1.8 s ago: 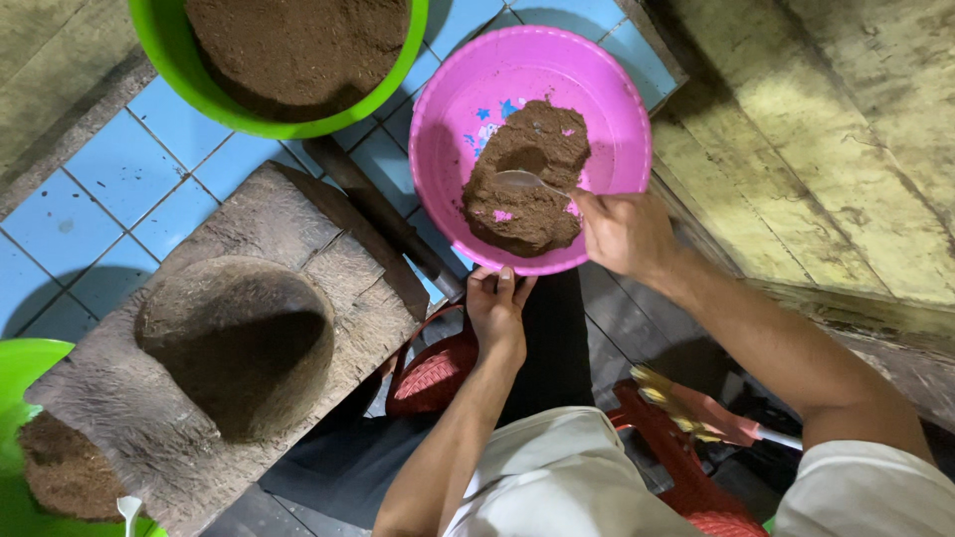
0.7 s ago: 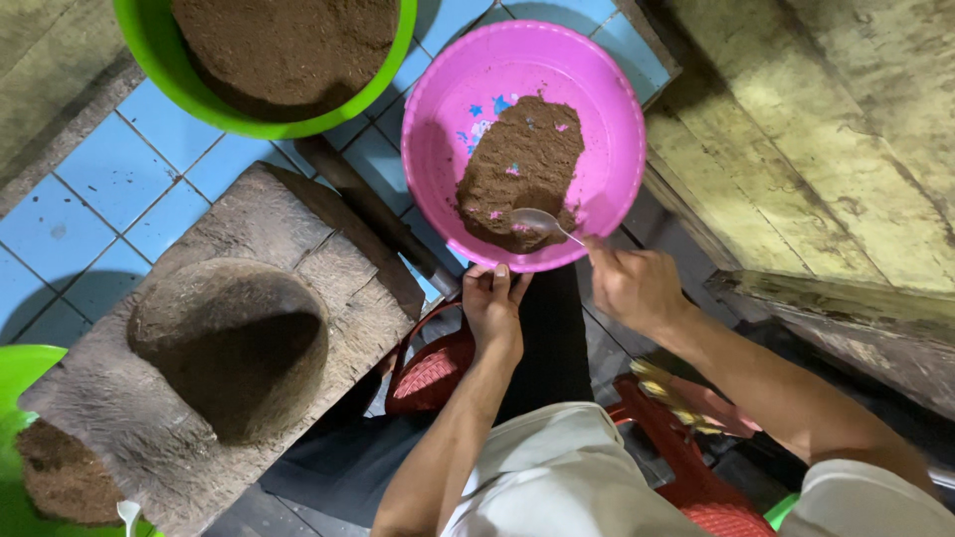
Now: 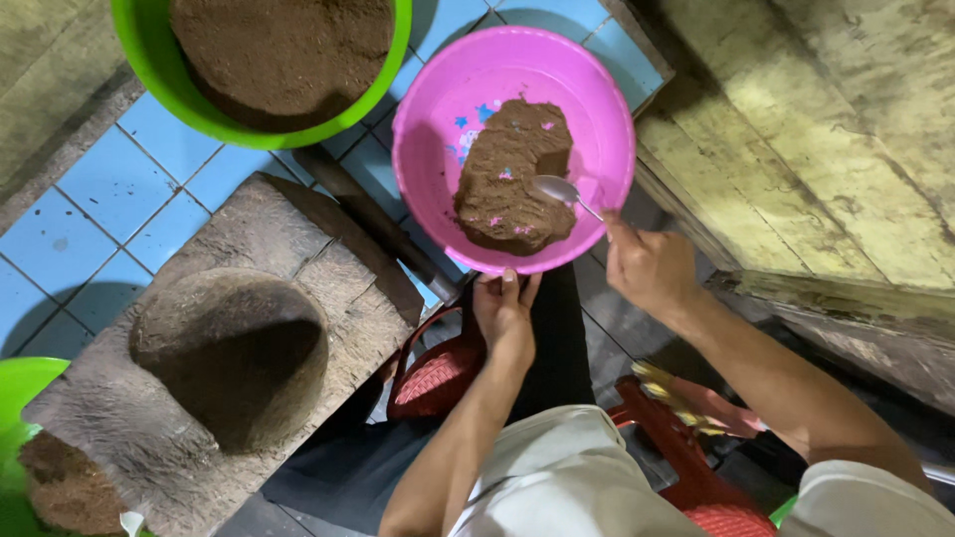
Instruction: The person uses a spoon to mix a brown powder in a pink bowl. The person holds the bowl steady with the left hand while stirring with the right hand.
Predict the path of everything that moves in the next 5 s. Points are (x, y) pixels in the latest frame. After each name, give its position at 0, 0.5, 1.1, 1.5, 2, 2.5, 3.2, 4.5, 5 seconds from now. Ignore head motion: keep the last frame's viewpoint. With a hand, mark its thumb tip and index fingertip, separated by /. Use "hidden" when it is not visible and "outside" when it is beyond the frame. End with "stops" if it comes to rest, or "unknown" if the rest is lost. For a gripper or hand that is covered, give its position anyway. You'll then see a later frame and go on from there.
metal spoon: (577, 200) (579, 204) (582, 193) (584, 177) (598, 159) (580, 172) (583, 148) (569, 117) (567, 94)
right hand: (613, 242)/(600, 225) (616, 241)/(601, 219) (618, 232)/(600, 210) (621, 220)/(605, 196) (628, 204)/(615, 179) (617, 214)/(596, 184) (614, 191)/(600, 162) (597, 161)/(586, 133) (594, 149)/(582, 121)

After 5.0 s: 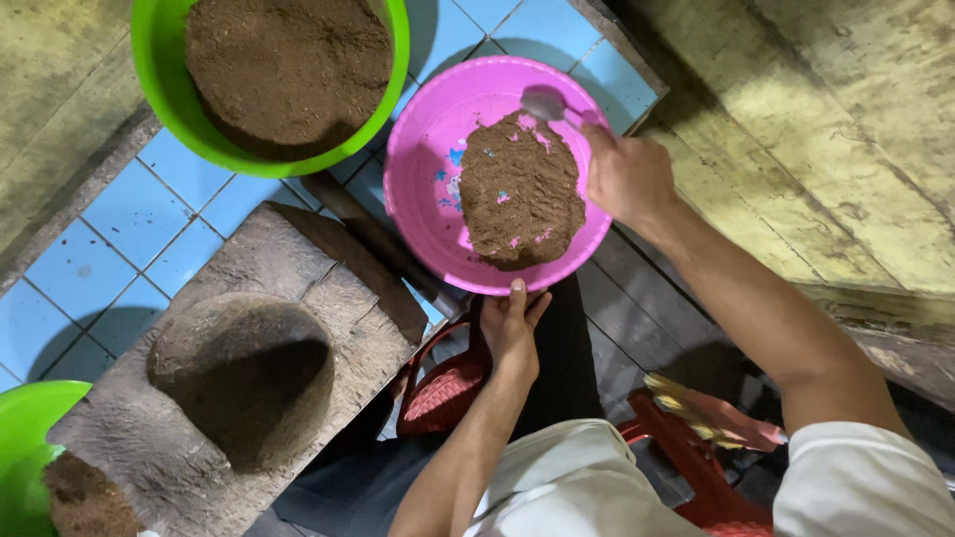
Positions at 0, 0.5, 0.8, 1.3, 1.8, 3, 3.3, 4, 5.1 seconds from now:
metal spoon: (566, 113) (565, 202) (567, 214) (570, 193) (575, 167) (572, 162) (568, 189) (578, 197) (580, 180)
pink plastic bowl: (501, 176) (503, 172) (504, 171) (504, 174) (504, 174) (494, 171) (489, 162) stops
left hand: (518, 279)/(515, 280) (519, 279)/(516, 279) (520, 278)/(518, 277) (519, 279)/(516, 280) (518, 279)/(515, 279) (521, 276)/(497, 273) (511, 271)/(491, 276) (506, 282)/(491, 282) (508, 283)/(495, 283)
right hand: (594, 165)/(581, 139) (610, 234)/(582, 213) (611, 248)/(590, 227) (612, 231)/(591, 210) (614, 202)/(592, 180) (629, 189)/(600, 172) (625, 196)/(605, 193) (636, 183)/(602, 173) (635, 152)/(611, 156)

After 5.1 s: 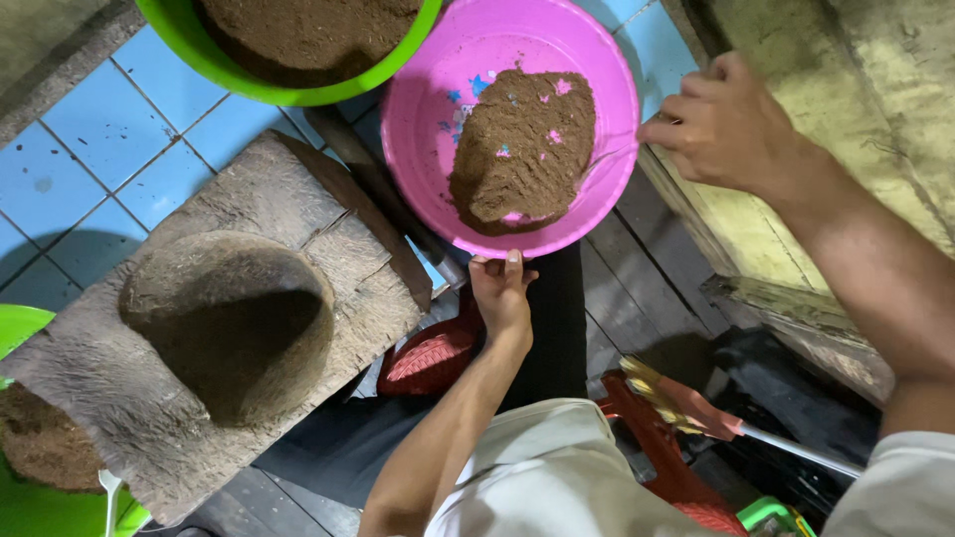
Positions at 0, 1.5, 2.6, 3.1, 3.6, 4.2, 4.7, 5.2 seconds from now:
metal spoon: (609, 154) (499, 163) (534, 177) (536, 151) (534, 134) (556, 169) (542, 130) (536, 93)
right hand: (673, 131)/(647, 132) (549, 168)/(539, 165) (588, 196)/(587, 191) (587, 168)/(593, 172) (584, 156)/(587, 156) (607, 181)/(601, 178) (593, 143)/(595, 144) (588, 109)/(586, 107)

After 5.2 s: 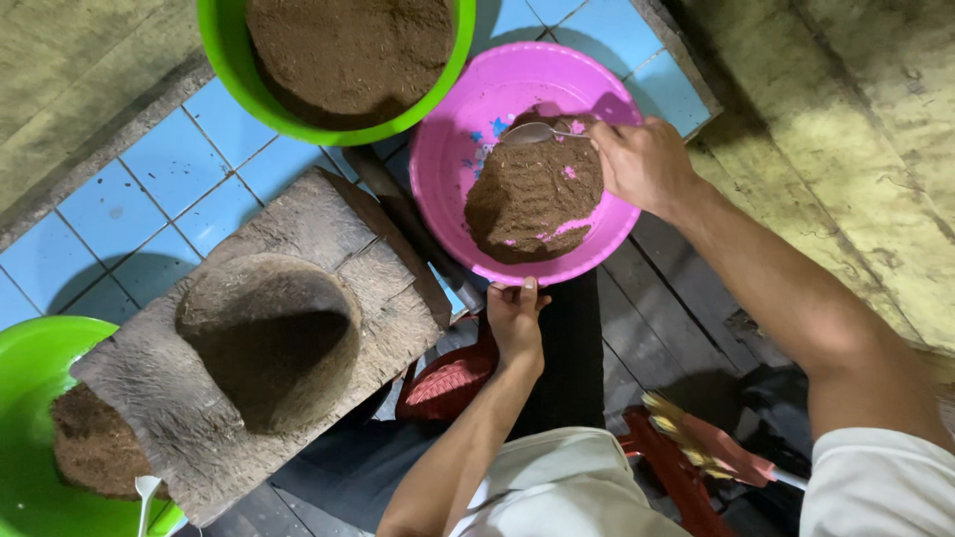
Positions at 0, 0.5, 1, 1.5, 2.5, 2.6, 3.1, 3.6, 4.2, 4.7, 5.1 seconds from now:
metal spoon: (554, 133) (534, 175) (531, 186) (553, 221) (525, 119) (506, 146) (529, 118) (486, 125) (491, 136) (481, 144) (504, 176)
right hand: (603, 147)/(601, 145) (587, 181)/(575, 180) (579, 198)/(574, 190) (601, 235)/(594, 233) (563, 121)/(560, 121) (552, 150)/(546, 154) (577, 107)/(564, 119) (531, 123)/(524, 128) (533, 141)/(506, 118) (541, 148)/(513, 128) (545, 164)/(551, 170)

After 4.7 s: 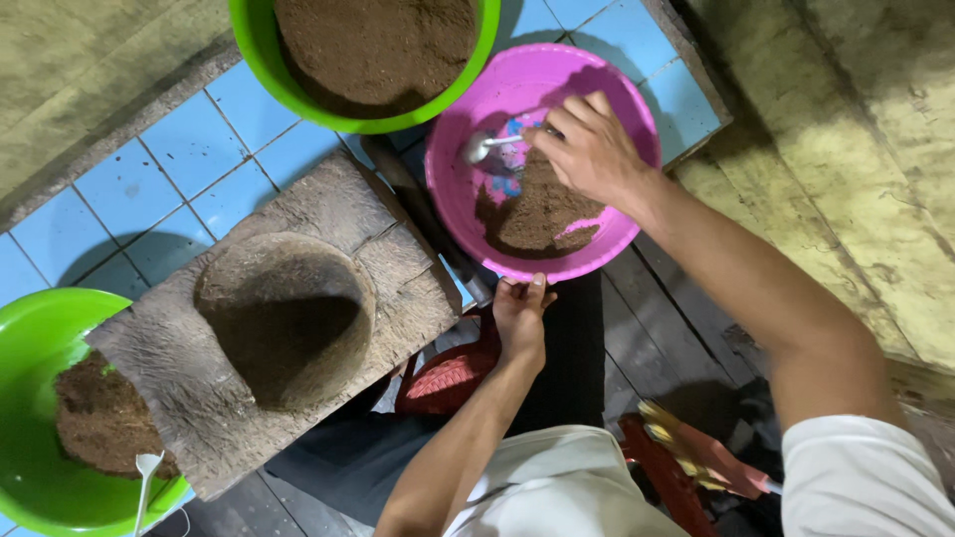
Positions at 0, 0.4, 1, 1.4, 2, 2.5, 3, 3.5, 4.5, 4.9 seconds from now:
metal spoon: (497, 142) (519, 173) (524, 162) (533, 191) (576, 164) (560, 130) (603, 92) (605, 100) (568, 163) (552, 129)
right hand: (556, 148)/(530, 127) (560, 163)/(566, 170) (570, 158)/(572, 165) (575, 176)/(573, 183) (631, 157)/(630, 182) (612, 122)/(602, 142) (643, 98)/(638, 94) (651, 104)/(647, 119) (615, 166)/(615, 168) (602, 120)/(589, 134)

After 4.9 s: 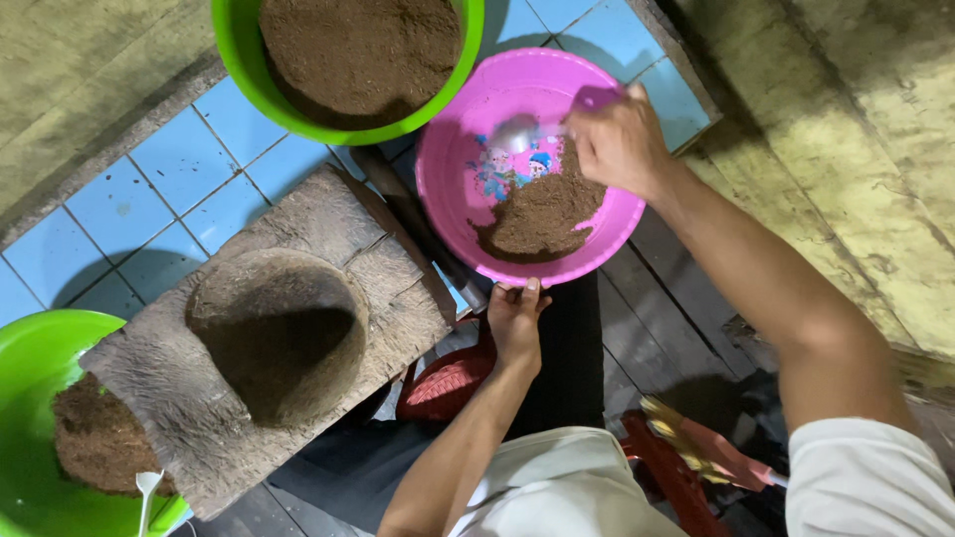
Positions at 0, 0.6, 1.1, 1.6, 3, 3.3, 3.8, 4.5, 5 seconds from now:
metal spoon: (540, 134) (610, 106) (611, 96) (590, 166) (607, 195) (625, 128) (632, 140) (620, 169) (627, 152)
right hand: (590, 124)/(577, 138) (619, 135)/(627, 110) (645, 113)/(631, 105) (644, 180)/(625, 170) (644, 243)/(633, 213) (644, 183)/(644, 159) (660, 202)/(652, 166) (643, 232)/(635, 193) (624, 221)/(630, 178)

